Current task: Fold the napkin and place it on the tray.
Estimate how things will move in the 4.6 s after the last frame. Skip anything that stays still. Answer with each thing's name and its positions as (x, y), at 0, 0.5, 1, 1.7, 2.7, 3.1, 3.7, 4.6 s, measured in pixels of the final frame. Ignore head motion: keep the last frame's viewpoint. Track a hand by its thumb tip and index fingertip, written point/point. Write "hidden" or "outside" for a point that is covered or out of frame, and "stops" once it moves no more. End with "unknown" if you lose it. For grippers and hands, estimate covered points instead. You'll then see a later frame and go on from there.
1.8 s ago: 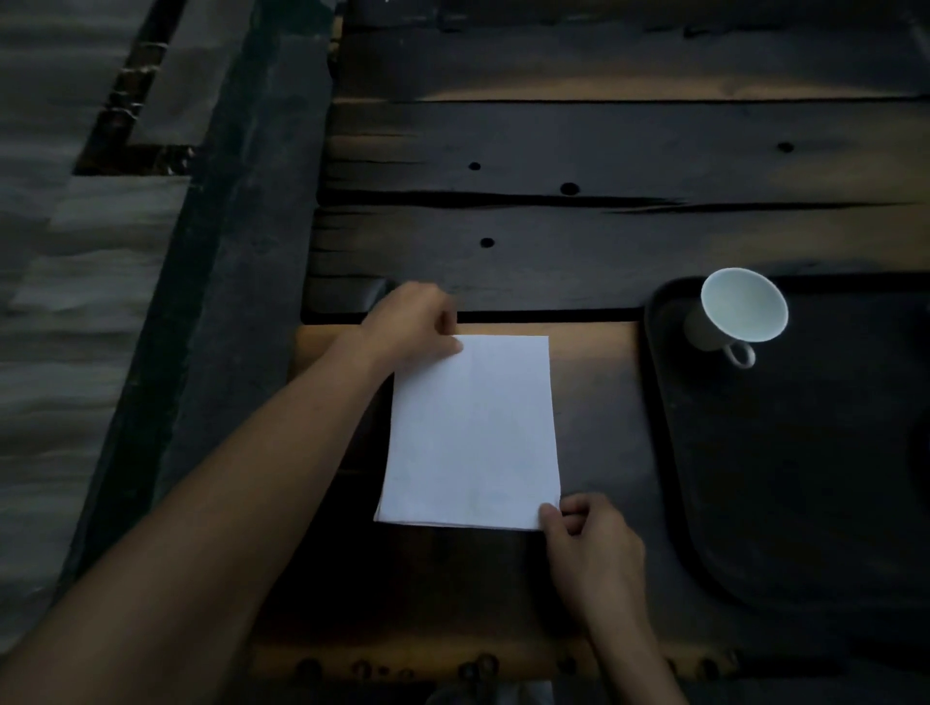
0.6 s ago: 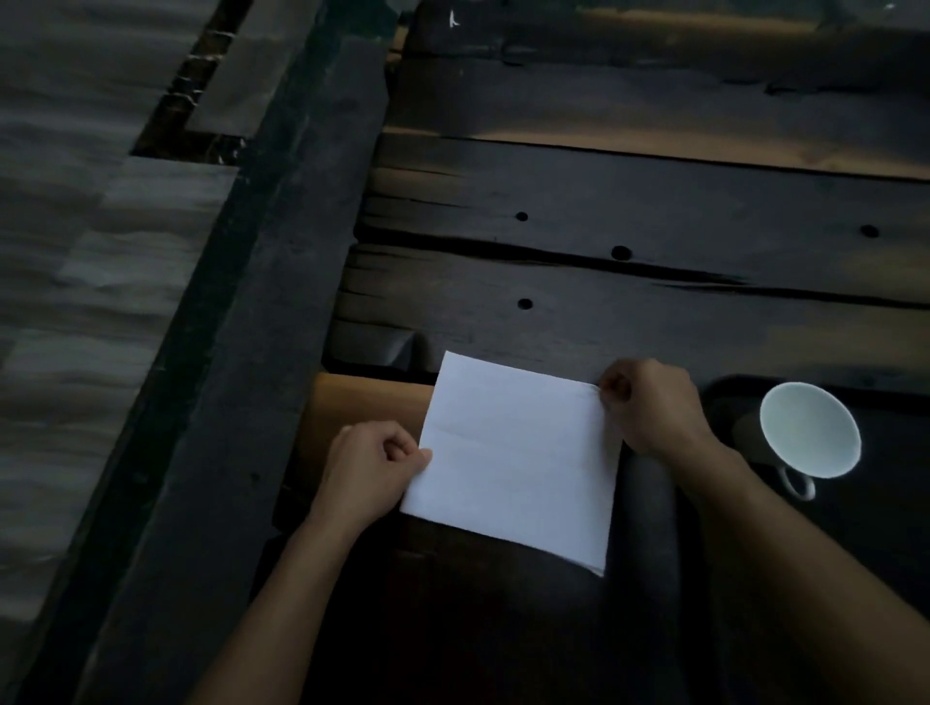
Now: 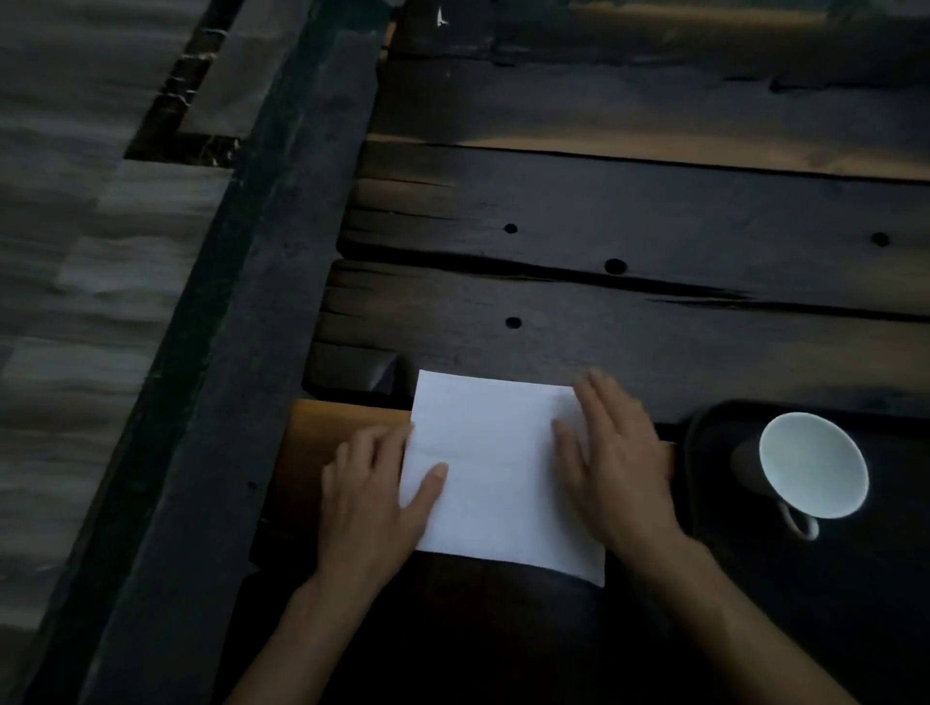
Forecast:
white napkin: (501, 472) (502, 468) (502, 471) (499, 451) (490, 501) (492, 503) (479, 501) (491, 500)
left hand: (442, 466)/(414, 430) (475, 492)/(459, 389) (460, 412)/(460, 361) (452, 359)/(452, 359) (403, 539)/(411, 524) (398, 545)/(409, 519) (463, 494)/(465, 431) (461, 495)/(444, 432)
right hand: (561, 426)/(584, 383) (511, 532)/(567, 407) (543, 448)/(569, 399) (588, 387)/(579, 378) (590, 572)/(571, 542) (591, 594)/(570, 553) (455, 489)/(486, 419) (517, 497)/(548, 434)

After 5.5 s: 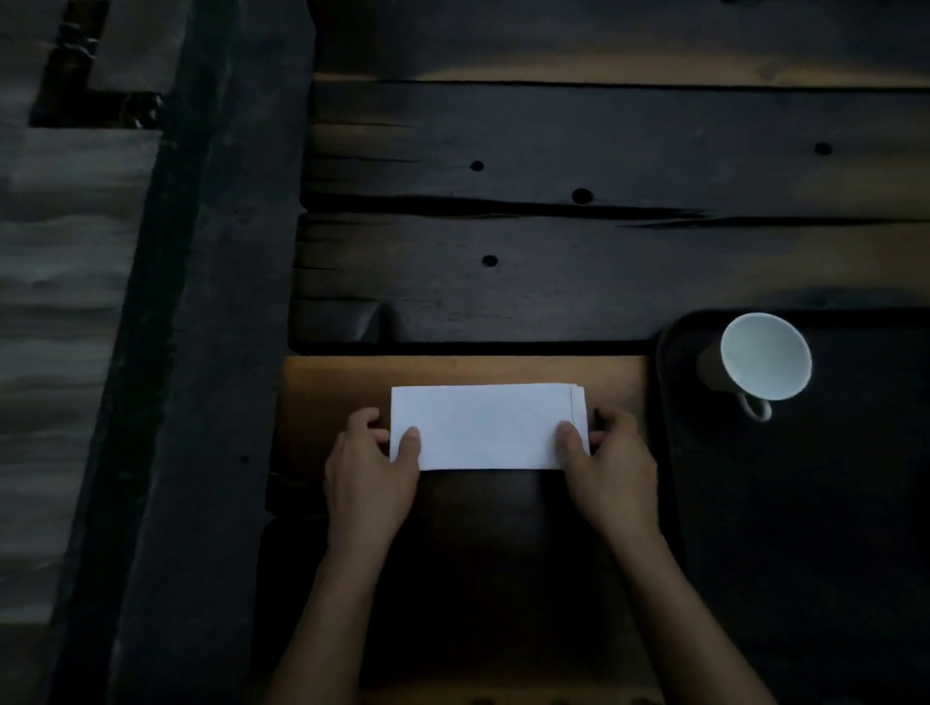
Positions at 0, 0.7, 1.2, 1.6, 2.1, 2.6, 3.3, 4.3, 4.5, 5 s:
white napkin: (488, 427) (489, 421) (654, 464) (780, 489) (812, 495) (753, 494) (734, 503) (728, 505) stops
left hand: (410, 426)/(372, 408) (398, 423)/(406, 418) (617, 529)/(600, 493) (802, 583)/(780, 540) (836, 583)/(831, 544) (768, 580)/(733, 526) (733, 573)/(710, 535) (746, 563)/(732, 478) (746, 567)/(732, 479) (749, 570)/(734, 482)
right hand: (568, 424)/(598, 412) (585, 425)/(581, 410) (856, 507)/(835, 487) outside outside outside outside/(916, 538) (887, 554)/(872, 474) (885, 559)/(870, 475) (890, 559)/(877, 473)

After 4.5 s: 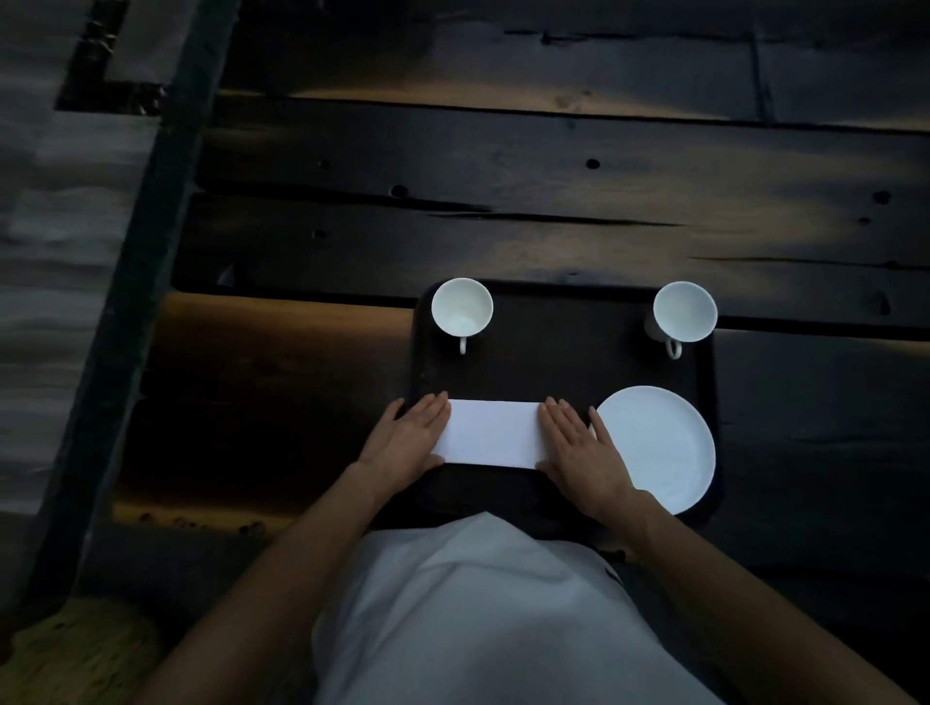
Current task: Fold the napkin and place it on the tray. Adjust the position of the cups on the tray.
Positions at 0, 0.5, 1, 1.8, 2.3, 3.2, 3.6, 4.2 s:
white cup: (462, 310) (462, 310) (462, 310) (463, 309) (471, 309) (502, 312) (516, 315) (529, 317)
left hand: (440, 452)/(448, 395) (443, 454)/(450, 397) (434, 391)/(424, 359) (437, 325)/(440, 302) (444, 320)/(447, 304) (476, 323)/(480, 304) (491, 327)/(494, 307) (503, 331)/(504, 311)
right hand: (539, 456)/(545, 400) (544, 456)/(552, 399) (525, 436)/(545, 374) (462, 343)/(479, 294) (466, 340)/(488, 291) (495, 348)/(516, 300) (509, 350)/(530, 302) (519, 352)/(541, 304)

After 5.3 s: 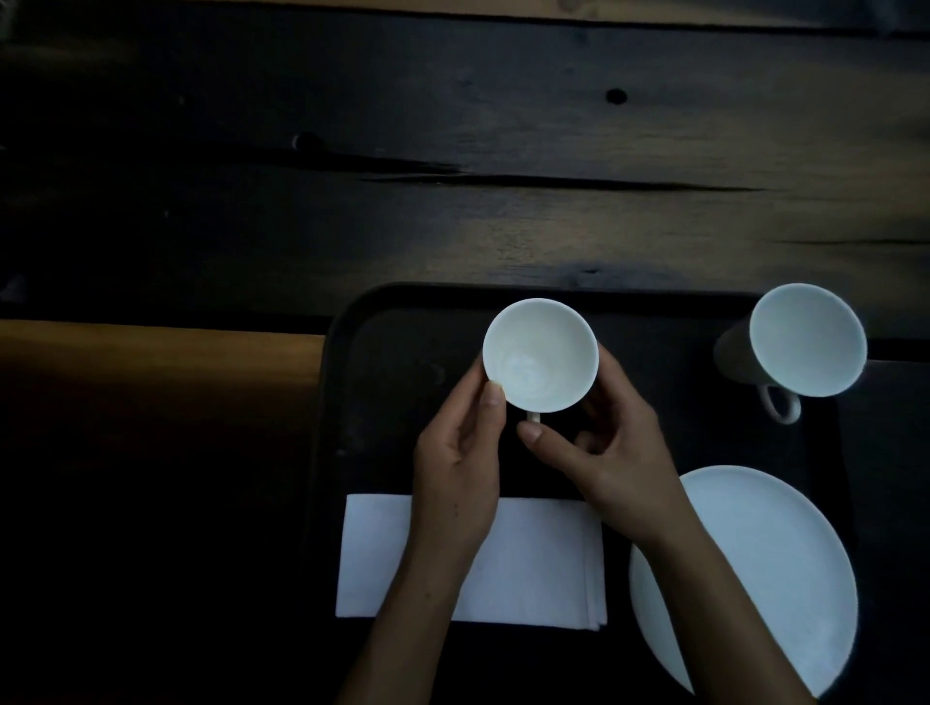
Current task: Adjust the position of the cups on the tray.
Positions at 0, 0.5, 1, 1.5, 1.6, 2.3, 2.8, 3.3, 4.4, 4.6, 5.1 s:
white cup: (796, 345) (796, 345) (796, 345) (796, 345) (796, 345) (797, 340) (767, 346) (721, 347) (670, 364) stops
left hand: (499, 388)/(497, 343) (500, 382)/(499, 337) (489, 383)/(468, 335) (722, 369)/(725, 322) (745, 365)/(731, 314) (781, 378)/(789, 322) (750, 399)/(741, 328) (683, 427)/(684, 340) (619, 442)/(625, 376) (621, 440)/(625, 375) (628, 439)/(626, 370)
right hand: (525, 431)/(561, 331) (529, 432)/(565, 332) (541, 447)/(609, 329) (855, 428)/outside (828, 420)/outside (788, 419)/(847, 317) (753, 425)/(808, 330) (718, 428)/(765, 328) (654, 445)/(712, 346) stops

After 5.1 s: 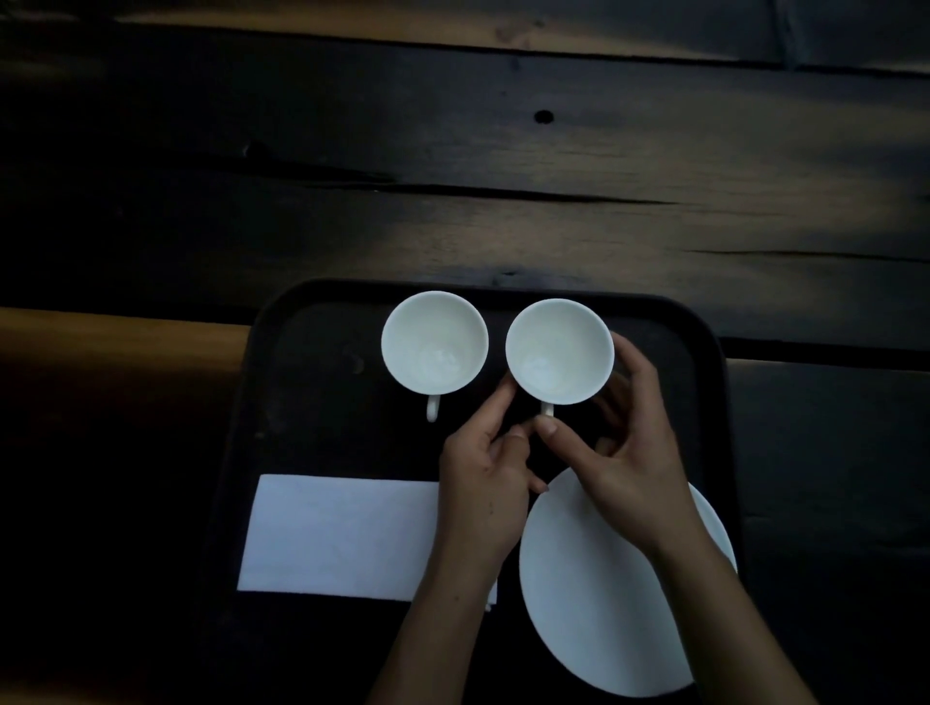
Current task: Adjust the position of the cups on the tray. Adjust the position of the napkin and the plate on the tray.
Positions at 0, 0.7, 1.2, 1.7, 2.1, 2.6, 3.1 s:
white plate: (628, 579) (628, 579) (628, 579) (628, 579) (628, 579) (627, 575) (622, 560)
left hand: (521, 425)/(520, 360) (273, 506)/(287, 462) (274, 482)/(287, 474) (341, 571)/(326, 474) (350, 574)/(333, 479) (531, 598)/(518, 639) (526, 586)/(529, 621)
right hand: (543, 429)/(595, 340) (497, 506)/(501, 458) (481, 500)/(485, 491) (353, 555)/(396, 468) (419, 548)/(440, 476) (724, 570)/(731, 554) (721, 534)/(716, 521)

